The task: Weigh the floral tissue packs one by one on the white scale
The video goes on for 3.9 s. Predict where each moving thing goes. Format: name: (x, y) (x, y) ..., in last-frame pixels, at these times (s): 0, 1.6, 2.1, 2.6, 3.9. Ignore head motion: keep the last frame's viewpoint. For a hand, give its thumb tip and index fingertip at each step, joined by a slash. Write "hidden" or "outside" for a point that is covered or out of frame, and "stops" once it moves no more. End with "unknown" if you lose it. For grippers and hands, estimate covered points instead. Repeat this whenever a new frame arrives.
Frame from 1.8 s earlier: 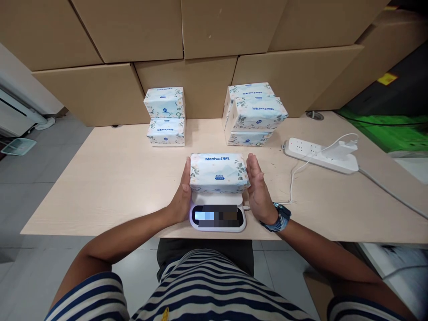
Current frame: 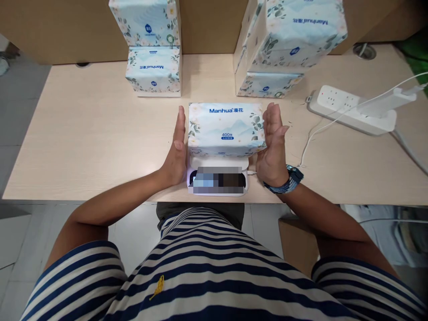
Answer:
floral tissue pack: (226, 129) (211, 99) (118, 44) (138, 59) (138, 41)
floral tissue pack: (299, 36) (299, 36) (299, 36) (299, 36) (295, 7)
left hand: (173, 151)/(184, 107) (158, 157)/(162, 76) (84, 51)/(88, 26) (117, 71)/(115, 51) outside
right hand: (280, 134)/(274, 101) (254, 142)/(267, 89) (135, 34)/(151, 19) (155, 60)/(161, 36) outside

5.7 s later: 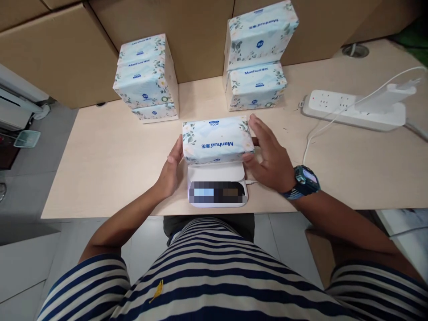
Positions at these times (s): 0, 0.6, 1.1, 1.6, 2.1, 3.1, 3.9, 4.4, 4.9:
floral tissue pack: (217, 141) (218, 141) (218, 141) (218, 141) (218, 141) (162, 132) (153, 131) (151, 126) (151, 126)
floral tissue pack: (256, 86) (256, 86) (256, 86) (256, 86) (256, 86) (256, 86) (256, 86) (256, 86) (260, 52)
right hand: (241, 157)/(246, 119) (249, 175)/(259, 117) (249, 175)/(260, 114) (252, 174)/(262, 113) (255, 168)/(271, 107) (205, 163)/(207, 105) (172, 148)/(165, 120) (286, 79)/(304, 59) (327, 69)/(287, 50)

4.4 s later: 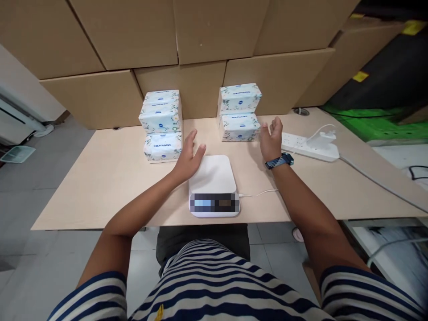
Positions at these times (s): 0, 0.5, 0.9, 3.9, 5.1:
floral tissue pack: (239, 127) (243, 107) (209, 163) (219, 162) (219, 161)
left hand: (203, 143)/(197, 129) (217, 116)/(229, 106) (167, 172)/(190, 162) (189, 177)/(194, 167) (186, 180)/(191, 164)
right hand: (263, 123)/(273, 113) (282, 119)/(261, 107) (243, 165)/(231, 159) unknown

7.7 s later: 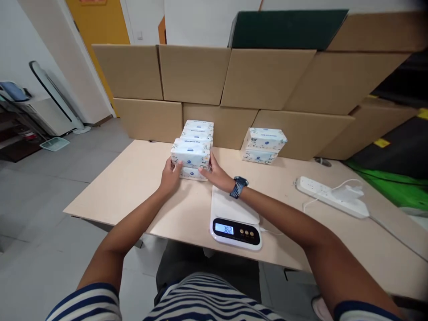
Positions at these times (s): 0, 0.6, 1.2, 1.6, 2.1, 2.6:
floral tissue pack: (191, 154) (195, 155) (195, 153) (196, 153) (199, 148) (199, 148)
floral tissue pack: (265, 140) (265, 140) (265, 140) (265, 140) (265, 140) (273, 134)
left hand: (183, 157)/(180, 154) (182, 161)/(181, 156) (181, 161)/(183, 159) (182, 161)/(184, 159) (208, 187)/(206, 168) (282, 128)/(267, 124)

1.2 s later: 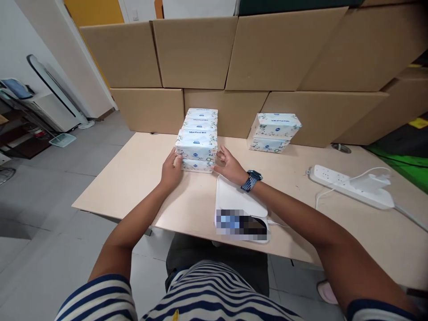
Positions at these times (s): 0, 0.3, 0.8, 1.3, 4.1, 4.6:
floral tissue pack: (276, 126) (276, 126) (276, 126) (283, 121) (257, 183) (258, 181)
left hand: (182, 155)/(185, 153) (183, 155)/(186, 152) (211, 182)/(208, 163) (293, 113)/(276, 110) (217, 189)/(222, 164) (227, 217)/(222, 161)
right hand: (207, 168)/(219, 143) (209, 170)/(215, 147) (259, 140)/(272, 135) (316, 106)/(303, 106) (297, 191)/(280, 162) (328, 196)/(311, 154)

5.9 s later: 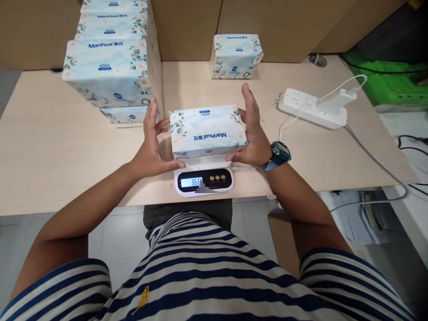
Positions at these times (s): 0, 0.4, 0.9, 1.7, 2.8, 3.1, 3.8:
floral tissue pack: (207, 132) (208, 131) (207, 132) (124, 151) (122, 143) stops
left hand: (180, 177)/(154, 106) (181, 177)/(155, 107) (184, 172)/(159, 101) (109, 195)/(18, 122) (90, 168)/(101, 136) (90, 167)/(98, 135) (84, 166)/(98, 135)
right hand: (220, 170)/(234, 96) (222, 168)/(247, 95) (220, 167)/(249, 93) (171, 176)/(145, 124) (157, 150)/(145, 151) stops

